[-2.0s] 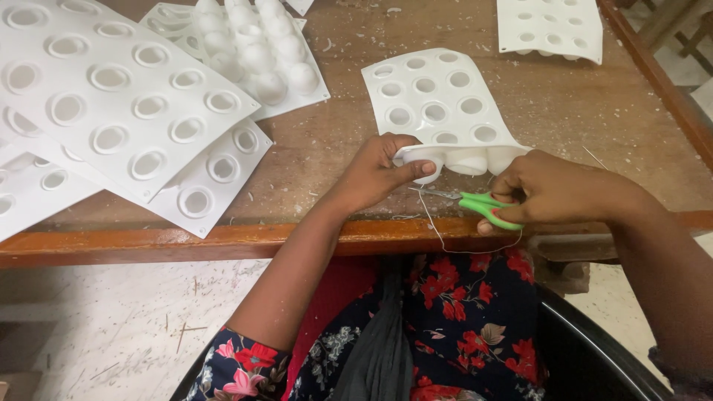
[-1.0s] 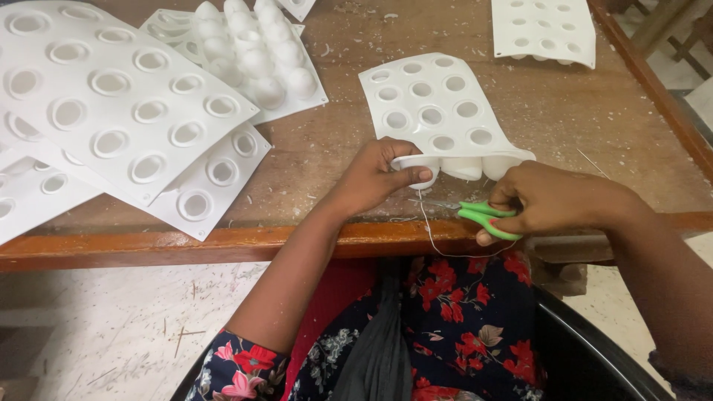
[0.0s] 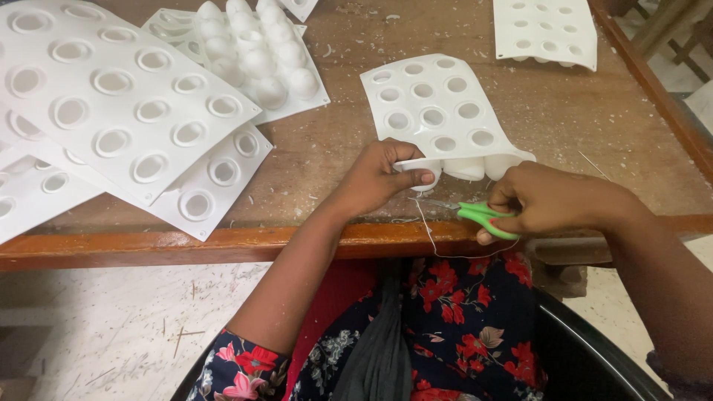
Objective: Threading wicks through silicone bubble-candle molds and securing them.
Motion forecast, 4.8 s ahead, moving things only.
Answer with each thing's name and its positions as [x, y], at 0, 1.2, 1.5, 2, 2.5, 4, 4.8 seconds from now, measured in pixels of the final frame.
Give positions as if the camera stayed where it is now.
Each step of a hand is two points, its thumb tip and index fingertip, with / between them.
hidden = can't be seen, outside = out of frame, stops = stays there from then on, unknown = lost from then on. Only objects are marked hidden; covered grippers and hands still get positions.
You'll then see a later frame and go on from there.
white silicone bubble mold: [437, 119] [439, 123] [418, 138] [414, 159] [417, 150] stops
green-handled scissors: [470, 212] [486, 256] [597, 145] [595, 172] [610, 182] [630, 177] [630, 177]
long metal needle: [595, 166] [595, 166] hidden hidden hidden hidden [517, 189]
left hand: [433, 179]/[432, 173] [434, 184]/[432, 178] [353, 209]/[385, 188] [353, 244]/[373, 230] [474, 310]/[476, 303] [579, 165]/[587, 147] [483, 194]/[478, 191]
right hand: [479, 245]/[521, 235] [514, 282]/[522, 281] [602, 171]/[616, 178] [595, 185]/[603, 180] [584, 183]/[582, 175] [584, 173]/[585, 176] [522, 250]/[513, 249]

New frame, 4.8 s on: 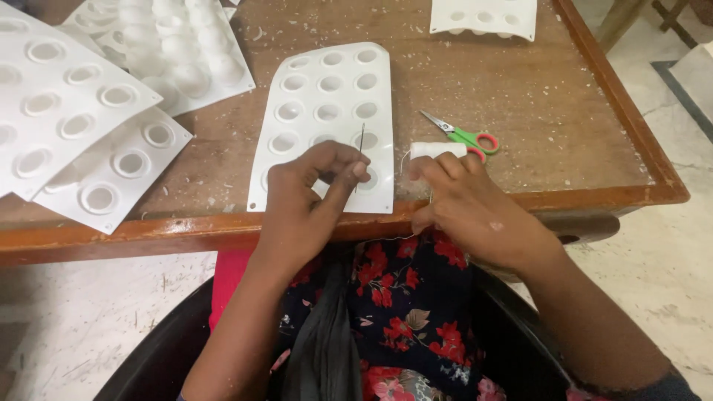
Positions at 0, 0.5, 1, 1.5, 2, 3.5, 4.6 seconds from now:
spool of white wick thread: [438, 151] [440, 153] [461, 139] [492, 173] stops
long metal needle: [360, 156] [411, 198] [376, 199] [387, 189] [378, 160] [378, 175] [407, 192]
left hand: [360, 166]/[360, 164] [414, 196]/[413, 209] [383, 185]/[386, 192] [391, 179]/[395, 183] [387, 170]/[386, 167] [389, 179]/[394, 174] [410, 195]/[414, 170]
right hand: [429, 225]/[422, 225] [454, 140]/[459, 139] [563, 114]/[564, 117] [398, 199]/[378, 176] [403, 178]/[402, 185] [404, 181]/[399, 162] [424, 166]/[421, 164]

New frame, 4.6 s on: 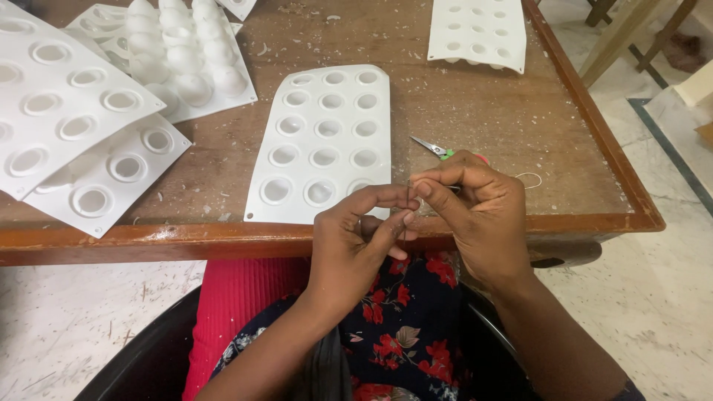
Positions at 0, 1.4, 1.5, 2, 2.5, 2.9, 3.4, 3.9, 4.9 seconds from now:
long metal needle: [407, 212] [413, 205] [413, 205] [415, 204] [412, 214] [409, 217] [400, 220] [400, 234] [431, 200]
left hand: [407, 213]/[411, 190] [408, 217]/[415, 199] [408, 217]/[415, 200] [410, 219]/[417, 201] [398, 202]/[399, 187] [402, 207]/[399, 198] [386, 197]/[385, 195] [391, 201]/[390, 203] [396, 205]/[395, 210]
right hand: [421, 187]/[419, 185] [418, 193]/[413, 187] [418, 194]/[413, 188] [421, 195]/[413, 191] [418, 196]/[416, 200] [410, 203]/[411, 212] [402, 206]/[398, 206] [401, 210]/[392, 215] [432, 195]/[423, 199]

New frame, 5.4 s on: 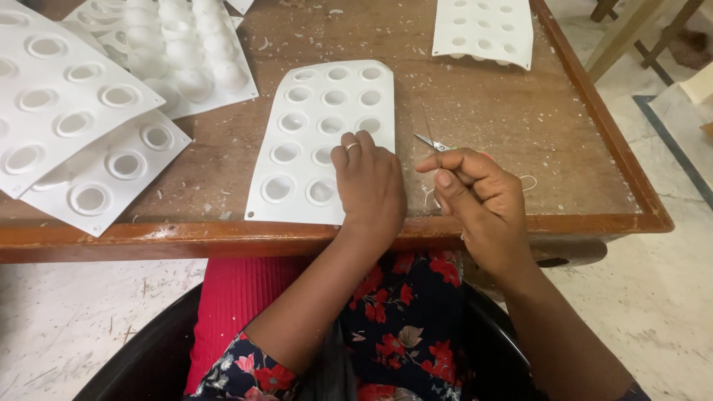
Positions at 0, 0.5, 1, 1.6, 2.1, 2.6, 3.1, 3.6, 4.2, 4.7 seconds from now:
white silicone bubble mold: [329, 138] [315, 131] [316, 131] [323, 136] [327, 141] [330, 148] [317, 144] [315, 143] [309, 142] [311, 139]
long metal needle: [432, 145] [370, 174] [364, 186] [365, 191] [364, 197] hidden hidden hidden hidden [329, 163]
left hand: [384, 171]/[374, 166] [327, 143]/[339, 150] [324, 143]/[337, 155] [341, 160]/[338, 161] [358, 177]/[350, 175] [363, 208]/[350, 184] [342, 206]/[337, 180] [329, 199]/[338, 185] [326, 201]/[330, 170] [320, 203]/[333, 178]
right hand: [441, 173]/[424, 168] [399, 203]/[380, 180] [394, 213]/[372, 187] [391, 209]/[370, 192] [379, 208]/[362, 191] [370, 205]/[367, 204] [358, 191]/[356, 191] [402, 178]/[389, 171] [318, 162]/[316, 152] [334, 155]/[336, 155]

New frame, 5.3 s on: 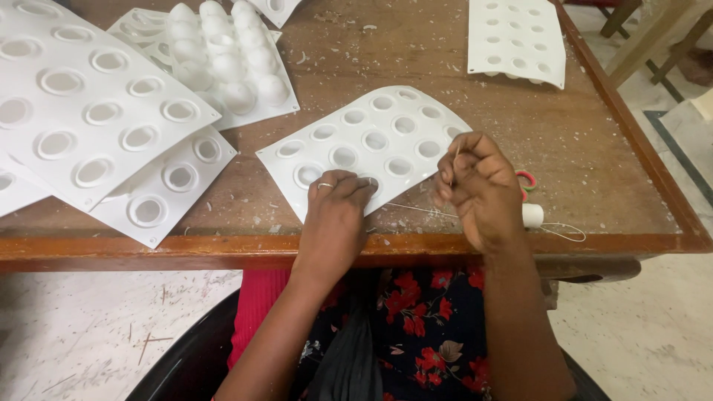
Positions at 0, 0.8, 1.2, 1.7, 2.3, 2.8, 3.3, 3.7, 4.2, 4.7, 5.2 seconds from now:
white silicone bubble mold: [364, 147] [362, 149] [363, 149] [364, 146] [370, 148] [375, 141] [377, 136] [378, 136] [379, 137] [377, 140] [374, 141]
green-handled scissors: [519, 180] [519, 180] [519, 180] [519, 180] [513, 178] [517, 210] [423, 250] [417, 227] [412, 229] [551, 183] [508, 157]
long metal needle: [456, 164] [418, 201] [429, 201] [541, 177] [553, 184] [569, 193] stops
left hand: [356, 216]/[373, 185] [355, 213]/[368, 181] [358, 215]/[370, 182] [374, 214]/[371, 182] [382, 206]/[375, 192] [394, 175]/[382, 174] [391, 168]/[382, 170] [393, 162]/[385, 163] [394, 166]/[385, 168] [391, 194]/[379, 176] [387, 199]/[378, 188]
right hand: [465, 152]/[462, 149] [412, 214]/[415, 208] [426, 215]/[426, 211] [551, 180]/[542, 170] [512, 197]/[529, 197] [511, 235]/[474, 236] [430, 237]/[398, 284] [420, 208]/[394, 253] [409, 214]/[401, 255] [513, 202]/[507, 207] [504, 170]/[524, 159]

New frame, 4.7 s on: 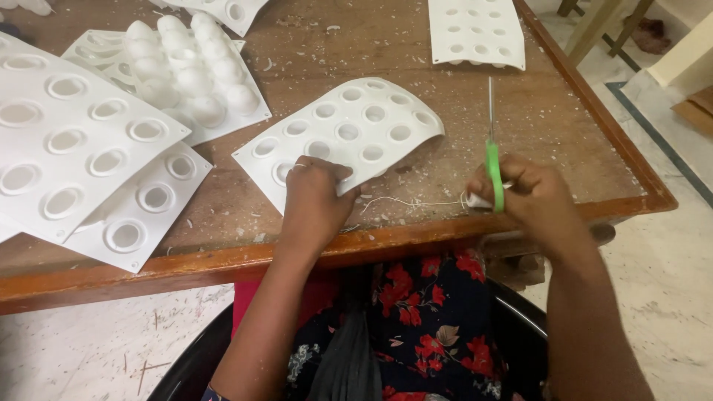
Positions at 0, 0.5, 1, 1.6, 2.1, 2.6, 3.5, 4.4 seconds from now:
green-handled scissors: [492, 156] [468, 139] [461, 143] stops
long metal needle: [525, 166] [525, 166] [525, 166] [437, 179] [353, 191] [329, 200] [355, 185] [351, 192]
left hand: [361, 188]/[347, 172] [358, 194]/[347, 184] [358, 187]/[341, 174] [350, 183]/[362, 164] [342, 200]/[348, 185] [334, 195]/[335, 184] [361, 193]/[368, 189] [363, 199]/[364, 186]
right hand: [478, 182]/[475, 189] [474, 153]/[491, 140] [540, 170]/[547, 166] [485, 184]/[484, 176] [369, 182]/[369, 194] [370, 209]/[370, 199] [373, 195]/[376, 187] [377, 183]/[380, 178]

